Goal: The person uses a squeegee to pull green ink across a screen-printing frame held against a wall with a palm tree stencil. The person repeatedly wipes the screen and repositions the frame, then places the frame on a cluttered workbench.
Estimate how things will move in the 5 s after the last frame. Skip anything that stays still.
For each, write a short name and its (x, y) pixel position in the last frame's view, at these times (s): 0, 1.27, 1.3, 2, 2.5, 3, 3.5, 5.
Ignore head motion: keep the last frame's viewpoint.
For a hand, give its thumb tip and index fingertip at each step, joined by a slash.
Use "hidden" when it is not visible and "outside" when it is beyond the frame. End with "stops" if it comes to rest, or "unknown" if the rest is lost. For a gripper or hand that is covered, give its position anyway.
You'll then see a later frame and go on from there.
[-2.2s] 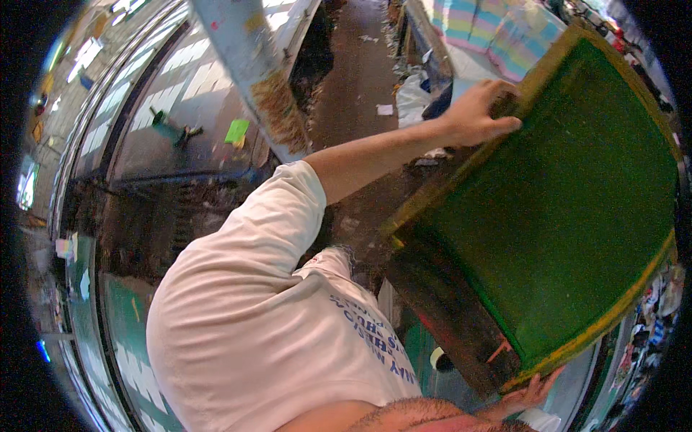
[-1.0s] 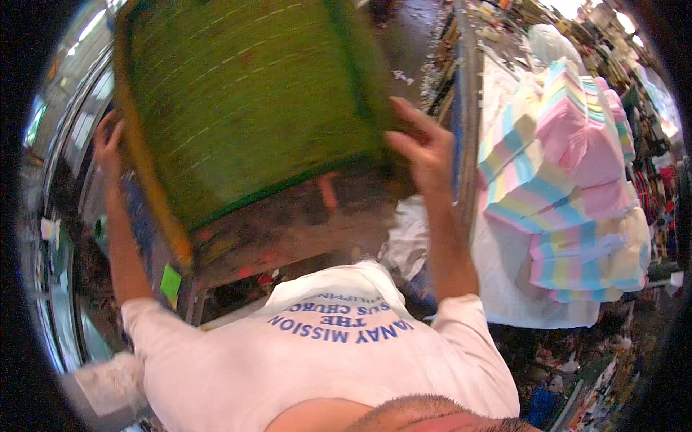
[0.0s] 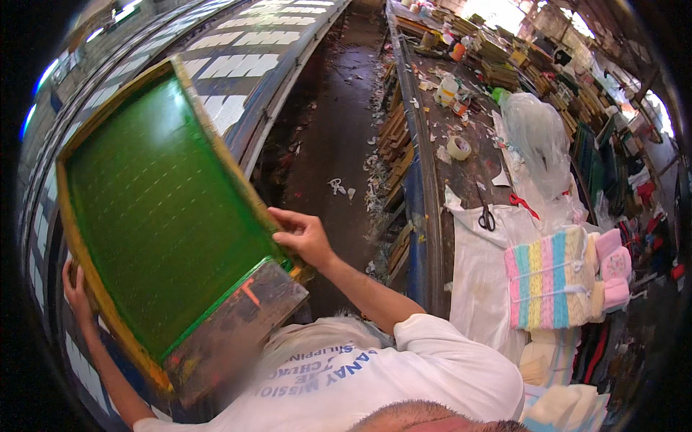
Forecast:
green screen-printing frame: (173, 232) (349, 26) (351, 25) (373, 12) (401, 13) (422, 31) (421, 44) (436, 65)
pile of crumpled paper and tape scraps: (449, 93) (449, 93) (449, 93) (449, 93) (449, 93) (449, 93) (449, 93) (476, 92)
left hand: (77, 268)/(70, 257) (298, 7)/(292, 5) (302, 5)/(297, 3) outside outside (429, 8)/(436, 11) (425, 19)/(430, 19) (436, 36)/(442, 36)
right hand: (275, 237)/(269, 210) (387, 50)/(389, 47) (389, 49)/(391, 46) (399, 32)/(401, 31) (413, 29)/(421, 30) (415, 55)/(424, 59) (419, 71)/(425, 77) (477, 117)/(483, 121)

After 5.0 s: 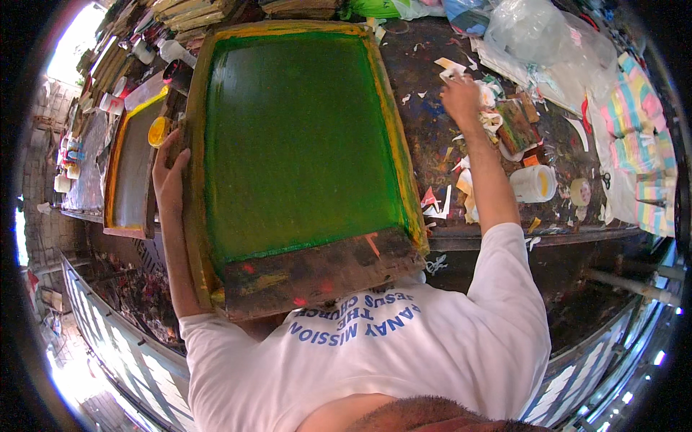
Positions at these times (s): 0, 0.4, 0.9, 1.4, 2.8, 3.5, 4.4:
green screen-printing frame: (301, 157) (286, 183) (282, 190) (325, 153) (379, 112) (370, 137) (368, 138)
pile of crumpled paper and tape scraps: (482, 108) (470, 88) (470, 88) (480, 95) (482, 106) stops
cream-colored tape scrap: (375, 29) (375, 29) (375, 27) (458, 65) hidden hidden hidden
left hand: (186, 151)/(177, 131) (169, 207)/(156, 189) (168, 223)/(151, 205) (213, 148)/(202, 127) (290, 94)/(285, 79) (275, 92)/(272, 77) (262, 141)/(257, 137)
right hand: (441, 92)/(443, 81) (352, 71)/(350, 57) (386, 34)/(387, 34) (438, 80)/(445, 65) (475, 144)/(478, 138) (454, 149)/(466, 135) (453, 151)/(466, 135)

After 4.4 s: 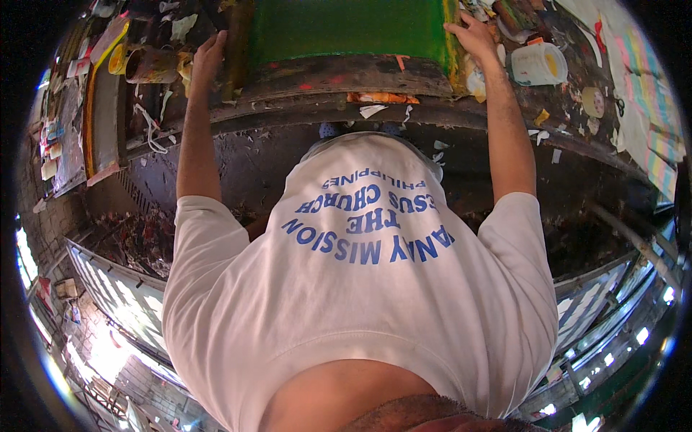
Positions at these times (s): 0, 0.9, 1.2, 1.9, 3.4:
green screen-printing frame: (348, 22) (368, 2) outside outside outside
pile of crumpled paper and tape scraps: (483, 16) (483, 16) (483, 16) (483, 16) outside
left hand: (223, 32)/(220, 33) (218, 89)/(214, 72) (223, 52)/(226, 55) (227, 62)/(224, 67) (214, 192)/(219, 185)
right hand: (443, 24)/(459, 12) (465, 27)/(476, 16) (460, 27)/(470, 15) (442, 31)/(451, 25) outside

